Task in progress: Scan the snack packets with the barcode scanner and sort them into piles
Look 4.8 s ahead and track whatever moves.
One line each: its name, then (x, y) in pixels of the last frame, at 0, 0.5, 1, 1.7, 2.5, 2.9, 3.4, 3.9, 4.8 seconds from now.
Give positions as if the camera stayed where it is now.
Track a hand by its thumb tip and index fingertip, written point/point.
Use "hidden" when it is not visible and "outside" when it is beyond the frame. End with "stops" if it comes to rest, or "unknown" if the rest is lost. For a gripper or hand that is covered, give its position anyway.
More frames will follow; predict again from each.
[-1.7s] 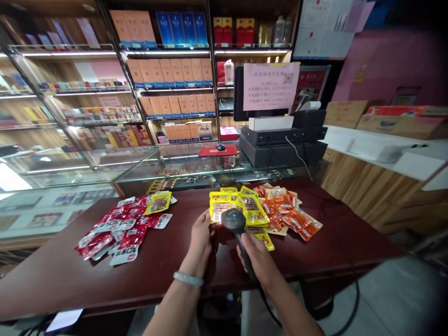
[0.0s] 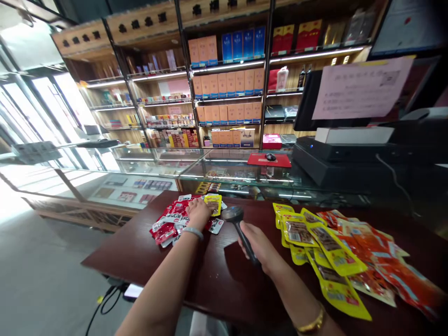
black barcode scanner: (239, 229) (255, 243) (293, 264) (343, 278) (253, 209) (258, 213) (263, 217) (259, 221) (254, 219)
yellow snack packet: (212, 204) (225, 211) (254, 217) (301, 226) (298, 231) stops
red and white snack packet: hidden hidden hidden hidden hidden hidden hidden (229, 215) (263, 220)
left hand: (215, 207)/(204, 203) (220, 209)/(217, 215) unknown
right hand: (241, 220)/(242, 236) (257, 236)/(256, 250) (300, 264)/(294, 276) (351, 275)/(341, 289) (251, 212)/(252, 217) unknown

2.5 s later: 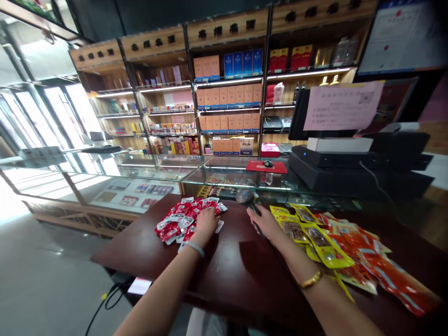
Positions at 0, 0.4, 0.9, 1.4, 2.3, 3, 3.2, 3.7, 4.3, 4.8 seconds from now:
black barcode scanner: (251, 207) (255, 211) (259, 215) (256, 219) (252, 217) (253, 216) (254, 215) (256, 213) (259, 217) (264, 218)
red and white snack packet: hidden hidden hidden (229, 212) (259, 215) stops
red and white snack packet: hidden hidden (218, 194) (218, 194) (218, 194) (219, 192) (219, 191) (227, 191) (233, 202) (240, 206)
left hand: (218, 218)/(216, 213) (219, 210)/(219, 212) (224, 217)/(227, 219) (224, 217)/(220, 207) (248, 223)/(246, 218) unknown

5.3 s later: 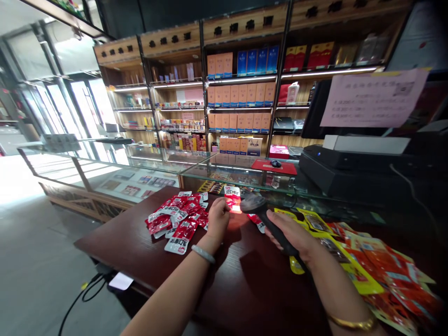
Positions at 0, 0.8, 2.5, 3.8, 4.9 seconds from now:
black barcode scanner: (265, 218) (265, 222) (246, 228) (250, 224) (258, 218)
red and white snack packet: (232, 199) (254, 218) (254, 218) hidden hidden
red and white snack packet: hidden hidden hidden (222, 212) (245, 224)
right hand: (267, 210)/(271, 227) (264, 211)/(266, 223) (245, 222)/(249, 235) (250, 217)/(252, 231) (258, 211)/(260, 226)

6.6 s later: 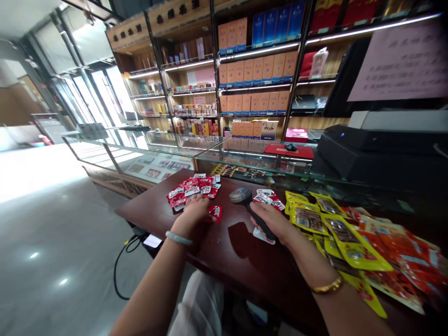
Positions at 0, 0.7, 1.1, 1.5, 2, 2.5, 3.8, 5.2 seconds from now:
black barcode scanner: (250, 209) (250, 211) (255, 206) (227, 213) (221, 218) (239, 224) (230, 228) (230, 224)
red and white snack packet: hidden hidden (188, 204) (187, 200) (191, 216) (207, 217) hidden hidden
left hand: (216, 220)/(211, 206) (219, 210)/(213, 204) unknown
right hand: (251, 202)/(254, 215) (250, 205)/(254, 217) (256, 200)/(258, 214) (228, 206)/(233, 222) (220, 211)/(224, 225) (239, 218)/(239, 230) (232, 222)/(232, 237) (231, 217)/(231, 233)

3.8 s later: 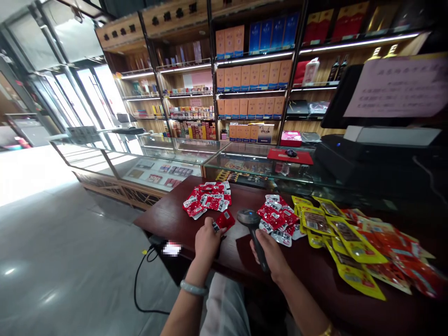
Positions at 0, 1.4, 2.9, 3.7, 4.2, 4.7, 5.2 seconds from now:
black barcode scanner: (254, 233) (253, 229) (240, 228) (238, 228) (240, 232) (259, 227) (254, 230)
red and white snack packet: hidden (199, 209) (199, 209) (207, 209) (212, 211) (245, 201) hidden
left hand: (223, 228)/(215, 223) (232, 224)/(231, 222) (210, 217)/(199, 206) (209, 210)/(199, 215) (208, 208)/(204, 209) (243, 202)/(239, 202) (212, 212)/(198, 212)
right hand: (256, 228)/(256, 241) (255, 224)/(254, 237) (241, 221)/(241, 234) (238, 221)/(239, 234) (242, 226)/(242, 238) (262, 226)/(258, 237) (257, 227)/(255, 239)

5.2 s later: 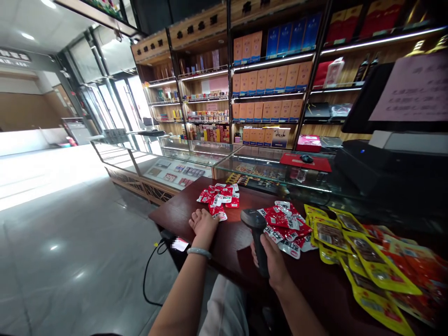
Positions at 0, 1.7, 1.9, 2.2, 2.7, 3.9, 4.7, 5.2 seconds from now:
red and white snack packet: (218, 214) (254, 236) (254, 236) hidden hidden hidden hidden hidden
red and white snack packet: hidden (239, 207) (239, 207) (241, 217) (240, 220) hidden hidden hidden
red and white snack packet: hidden (213, 206) (213, 206) (213, 206) (213, 206) (213, 206) (222, 221) (231, 213)
left hand: (218, 213)/(205, 212) (250, 221)/(246, 209) (247, 227)/(247, 223) (237, 222)/(235, 208) (236, 227)/(226, 214) (247, 219)/(239, 208) (219, 218)/(216, 214) (232, 214)/(225, 213)
right hand: (261, 233)/(259, 244) (268, 231)/(262, 240) (268, 232)/(261, 239) (267, 232)/(262, 243) (268, 231)/(261, 245) (267, 233)/(263, 246) (251, 229)/(251, 241) (257, 236)/(257, 248)

